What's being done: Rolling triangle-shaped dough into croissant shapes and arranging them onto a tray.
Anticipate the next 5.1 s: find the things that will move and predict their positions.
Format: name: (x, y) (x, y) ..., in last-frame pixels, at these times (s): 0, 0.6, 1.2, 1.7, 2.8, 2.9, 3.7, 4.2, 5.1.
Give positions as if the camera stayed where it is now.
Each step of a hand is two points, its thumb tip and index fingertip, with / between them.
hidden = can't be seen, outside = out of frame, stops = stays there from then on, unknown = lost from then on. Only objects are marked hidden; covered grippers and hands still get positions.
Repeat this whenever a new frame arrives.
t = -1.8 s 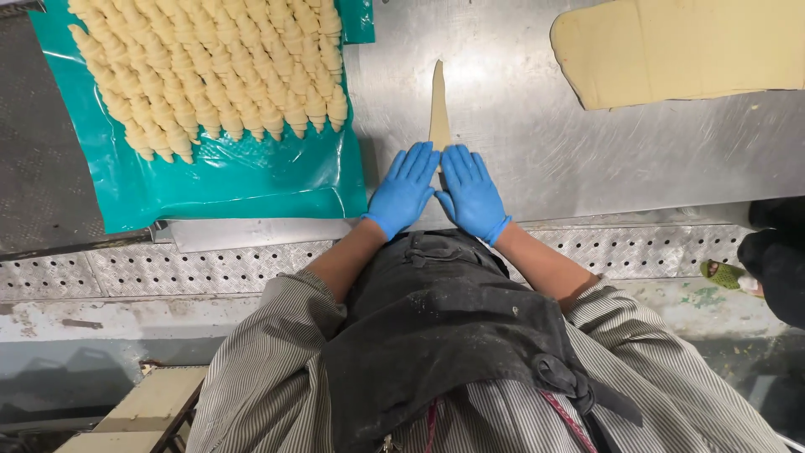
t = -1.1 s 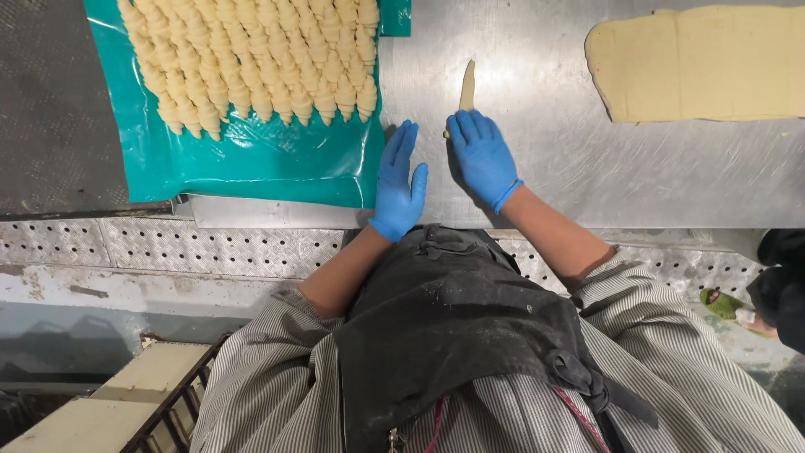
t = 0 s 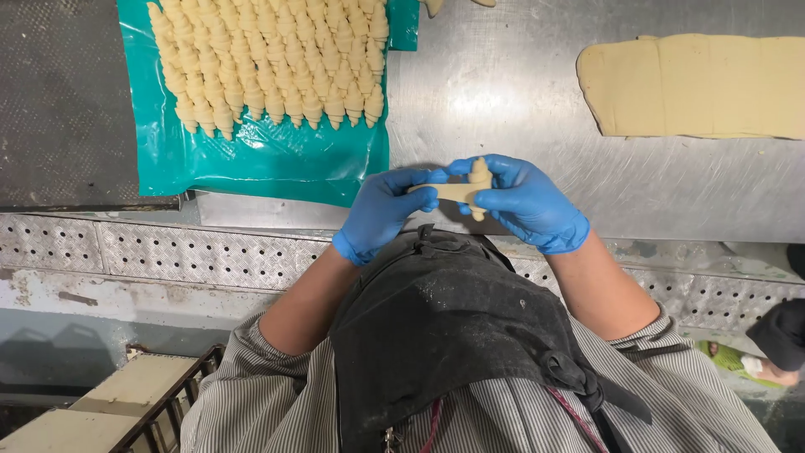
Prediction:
croissant dough triangle: (468, 191) (427, 184) (257, 142) (196, 109) (258, 94) stops
croissant dough triangle: hidden hidden hidden hidden (452, 121) (455, 118) (488, 125) (482, 117) (480, 115)
left hand: (433, 194)/(442, 176) (409, 187)/(412, 172) (287, 136)/(276, 118) (270, 120)/(208, 80) (428, 97)/(472, 101) (449, 114)/(467, 106) (485, 202)/(496, 159) (478, 198)/(489, 157) (455, 193)/(471, 161)
right hand: (476, 198)/(458, 169) (444, 193)/(427, 163) (324, 155)/(318, 138) (270, 130)/(279, 119) (474, 118)/(446, 92) (492, 140)/(481, 114) (485, 108)/(473, 113) (505, 40)/(510, 30) (472, 195)/(474, 162)

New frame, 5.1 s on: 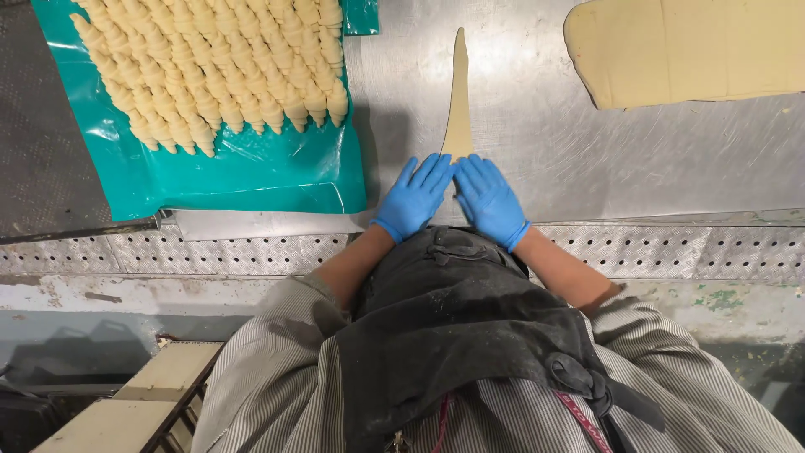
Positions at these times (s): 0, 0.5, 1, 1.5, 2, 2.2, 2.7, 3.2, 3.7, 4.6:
croissant dough triangle: (459, 113) (461, 99) (461, 83) (477, 160) (483, 187) (484, 190) (469, 188) (474, 191) (454, 185) (239, 131)
left hand: (440, 196)/(453, 163) (441, 170)/(451, 134) (424, 170)/(409, 133) (439, 171)/(446, 159) (442, 189)/(451, 174) (437, 196)/(449, 179) (439, 193)/(445, 178) (427, 192)/(439, 179) (428, 187)/(438, 176) (255, 141)/(224, 121)
right hand: (457, 197)/(455, 165) (455, 171)/(460, 136) (458, 123)/(452, 89) (491, 153)/(470, 130) (501, 189)/(474, 159) (499, 192)/(473, 159) (474, 201)/(451, 169) (483, 197)/(465, 161) (469, 187)/(452, 161) (392, 152)/(389, 143)

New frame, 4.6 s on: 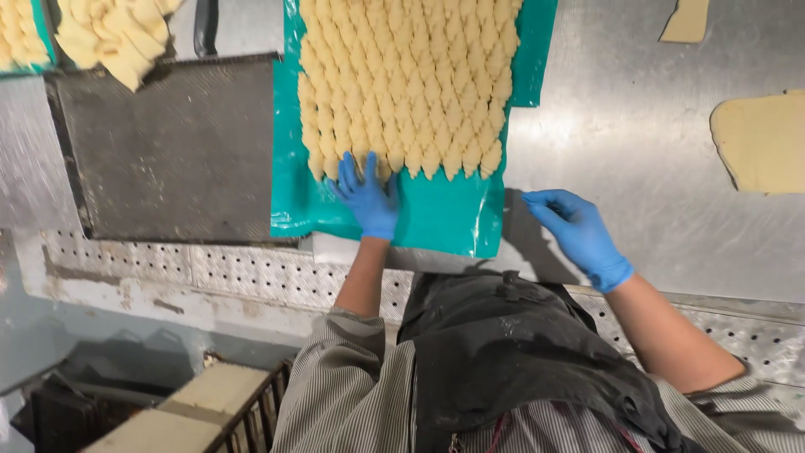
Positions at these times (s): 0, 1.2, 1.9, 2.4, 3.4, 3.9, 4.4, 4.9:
croissant dough triangle: hidden hidden hidden outside (560, 185) (580, 93) stops
croissant dough triangle: hidden hidden hidden outside (582, 189) (599, 100) stops
bunch of dough triangles: (116, 31) (116, 31) (138, 30) (126, 44) (126, 44) (126, 44) (159, 58) (162, 52)
left hand: (390, 180)/(371, 160) (146, 45)/(119, 80) (149, 34)/(135, 12) (98, 7)/outside (499, 205)/(504, 138) (180, 120)/(158, 110) (129, 37)/(90, 34) (127, 38)/(115, 37)
right hand: (536, 204)/(528, 197) (635, 151)/(655, 139) (570, 191)/(586, 174) (575, 194)/(590, 177) (587, 190)/(568, 178) (424, 57)/(416, 59) (136, 18)/outside (158, 25)/(169, 8)

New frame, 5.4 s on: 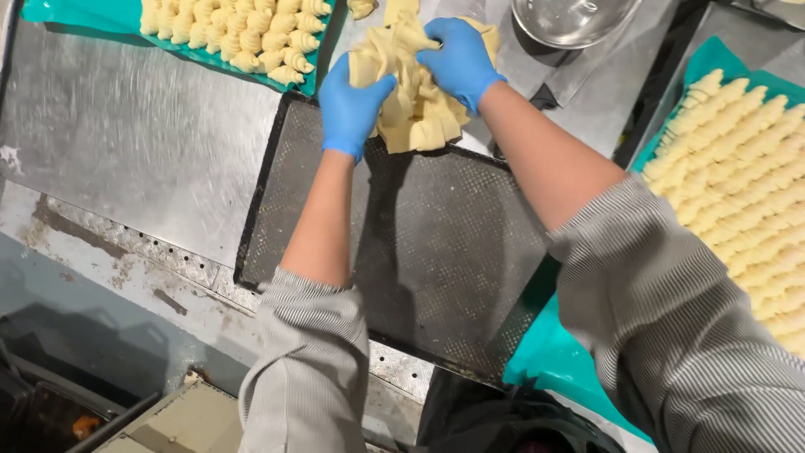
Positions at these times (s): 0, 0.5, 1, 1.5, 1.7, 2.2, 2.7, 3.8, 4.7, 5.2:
bunch of dough triangles: (405, 76) (525, 133) (793, 239) (760, 219) stops
folded dough piece: hidden (683, 143) outside outside outside stops
left hand: (394, 81)/(377, 61) (623, 224)/(620, 152) outside (758, 353)/(756, 316) (764, 366)/(743, 341) (725, 348)/(722, 336) (771, 424)/(764, 411) (682, 411)/(682, 376) (687, 424)/(710, 393) (660, 399)/(683, 385)
right hand: (423, 60)/(426, 39) (728, 169)/(685, 125) outside outside outside outside outside/(786, 389) (754, 413)/(728, 398) (739, 383)/(722, 376) (751, 363)/(755, 357)

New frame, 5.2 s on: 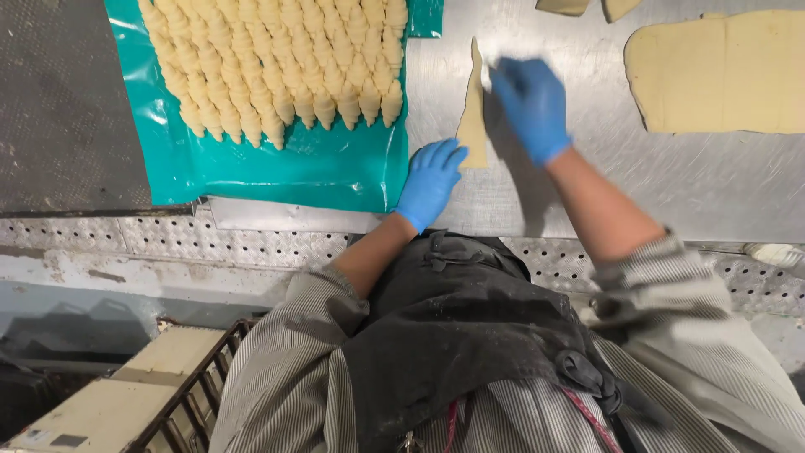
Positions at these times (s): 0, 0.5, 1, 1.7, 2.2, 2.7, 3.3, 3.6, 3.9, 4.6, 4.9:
croissant dough triangle: (473, 120) (467, 116) (468, 109) (482, 169) (483, 189) (468, 193) (477, 178) (467, 176) (451, 172) (332, 126) (289, 147)
left hand: (456, 178)/(466, 153) (450, 189)/(458, 157) (438, 176)/(423, 135) (465, 178)/(468, 170) (442, 193)/(453, 178) (441, 206)/(451, 190) (433, 185)/(439, 166) (429, 178)/(434, 164) (423, 175)/(433, 161) (272, 123)/(260, 107) (268, 146)/(281, 135)
right hand: (490, 92)/(494, 84) (466, 191)/(464, 163) (449, 189)/(449, 152) (501, 157)/(477, 134) (497, 188)/(476, 159) (478, 192)/(460, 163) (486, 183)/(466, 152) (479, 179)/(460, 149) (460, 178)/(446, 152) (331, 137)/(339, 121) (296, 154)/(302, 133)

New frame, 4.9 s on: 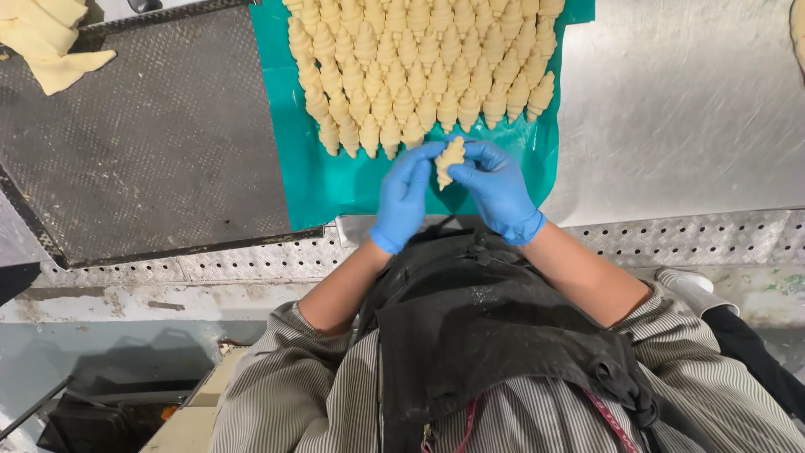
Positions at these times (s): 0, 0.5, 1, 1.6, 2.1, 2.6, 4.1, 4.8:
croissant dough triangle: (449, 161) (446, 128) (482, 125) stops
croissant dough triangle: outside outside outside outside outside outside (751, 121) (695, 142)
left hand: (424, 162)/(433, 149) (415, 133)/(372, 92) (448, 117)/(402, 83) outside (784, 51)/(756, 50) (803, 107)/(801, 84) (717, 127)/(710, 139) (605, 178)/(582, 152)
right hand: (455, 167)/(456, 146) (440, 140)/(455, 117) (477, 162)/(489, 147) (715, 179)/(710, 177) (803, 104)/outside (802, 106)/(800, 87) (751, 148)/(730, 139) (673, 128)/(648, 124)

